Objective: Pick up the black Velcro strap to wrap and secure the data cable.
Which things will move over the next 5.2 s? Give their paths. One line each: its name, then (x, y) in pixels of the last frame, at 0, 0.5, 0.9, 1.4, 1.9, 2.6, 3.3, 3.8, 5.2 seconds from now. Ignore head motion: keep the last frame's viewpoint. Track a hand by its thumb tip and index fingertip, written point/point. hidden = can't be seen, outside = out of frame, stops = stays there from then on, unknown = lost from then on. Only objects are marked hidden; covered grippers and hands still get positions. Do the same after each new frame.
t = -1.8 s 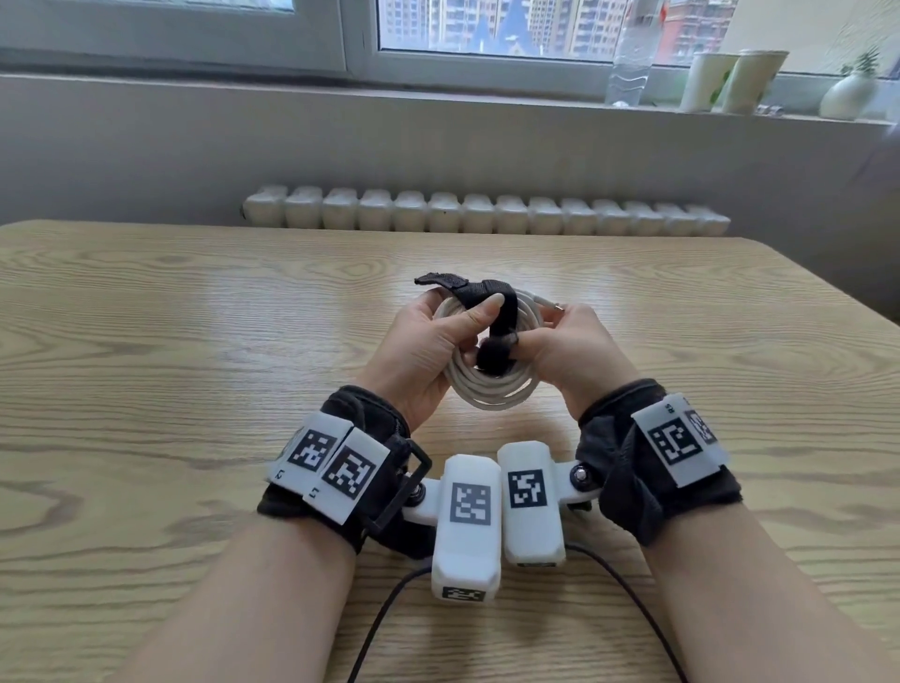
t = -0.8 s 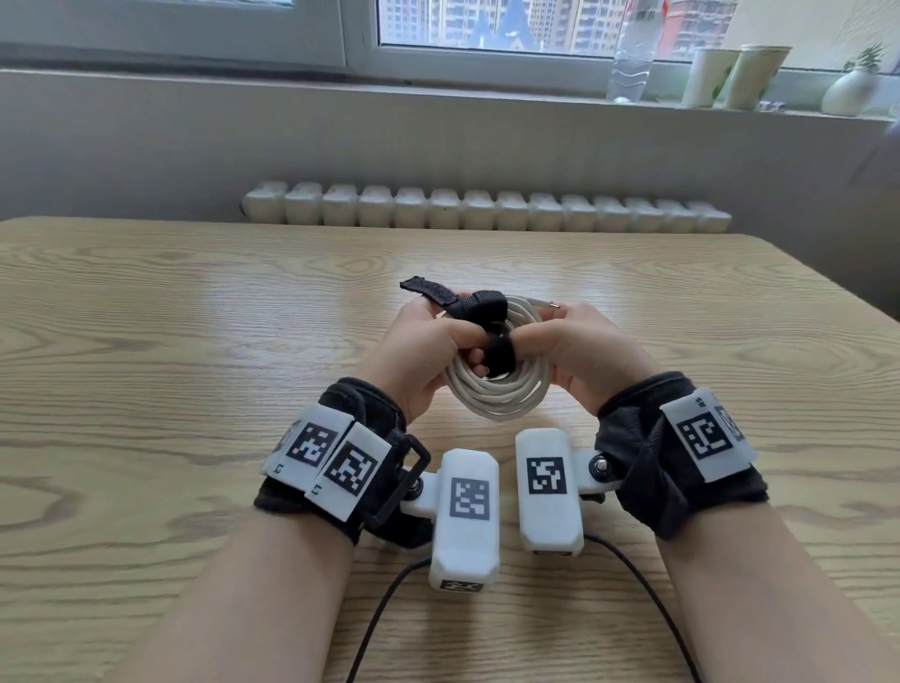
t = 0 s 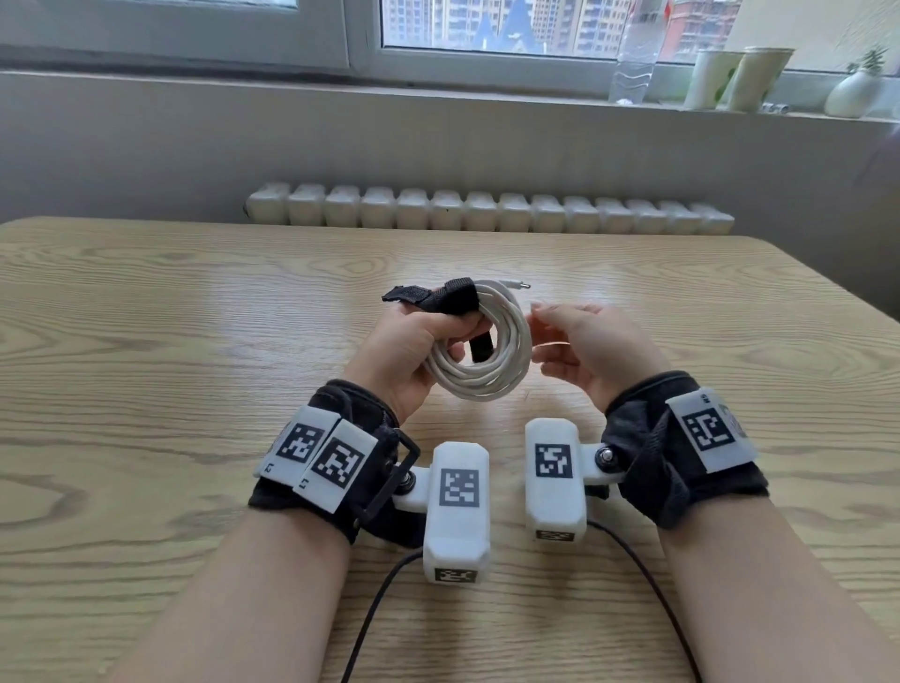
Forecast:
coiled white data cable: (482, 345) (498, 357) (501, 372) (510, 384) (503, 374) (482, 362) (485, 361) (494, 362) (501, 361)
black Velcro strap: (453, 299) (477, 302) (491, 314) (532, 327) (519, 317) (472, 305) (476, 306) (480, 301) (493, 293)
left hand: (478, 321)/(479, 298) (508, 330)/(513, 308) (508, 350)/(514, 328) (529, 323)/(531, 311) (512, 309)/(516, 311) (468, 287)/(479, 290) (484, 304)/(482, 291) (490, 299)/(490, 291) (507, 309)/(511, 299)
right hand: (525, 303)/(517, 325) (506, 299)/(499, 329) (532, 302)/(530, 308) (552, 279)/(554, 286) (553, 243)/(549, 255) (484, 346)/(480, 327) (503, 297)/(509, 297) (475, 332)/(487, 319) (499, 293)/(510, 288)

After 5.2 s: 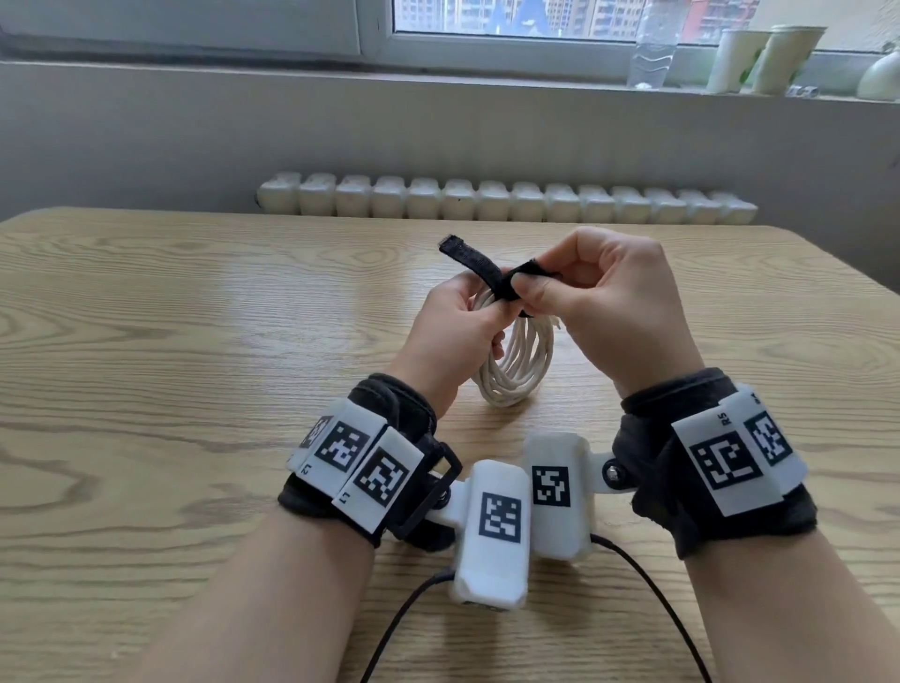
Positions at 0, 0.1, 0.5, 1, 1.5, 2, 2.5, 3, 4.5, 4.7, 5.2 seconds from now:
coiled white data cable: (513, 352) (513, 354) (518, 353) (526, 354) (539, 392) (522, 364) (504, 355) (525, 357) (507, 315) (499, 282) (477, 283)
black Velcro strap: (506, 282) (503, 285) (500, 275) (520, 293) (557, 323) (521, 303) (498, 292) (515, 293) (494, 272) (492, 234) (470, 251)
left hand: (520, 298)/(525, 288) (520, 302)/(525, 289) (515, 318)/(533, 308) (508, 292)/(527, 299) (548, 323)/(553, 324) (498, 302)/(525, 314) (500, 288)/(511, 296) (505, 267)/(517, 287) (477, 293)/(471, 270) (474, 255)/(468, 231) (451, 269)/(451, 251)
right hand: (512, 281)/(524, 276) (506, 291)/(520, 282) (502, 302)/(503, 292) (563, 294)/(534, 284) (528, 274)/(527, 282) (539, 303)/(533, 283) (519, 293)/(529, 279) (523, 298)/(519, 297) (530, 286)/(540, 290) (527, 254)/(538, 257) (508, 279)/(513, 259)

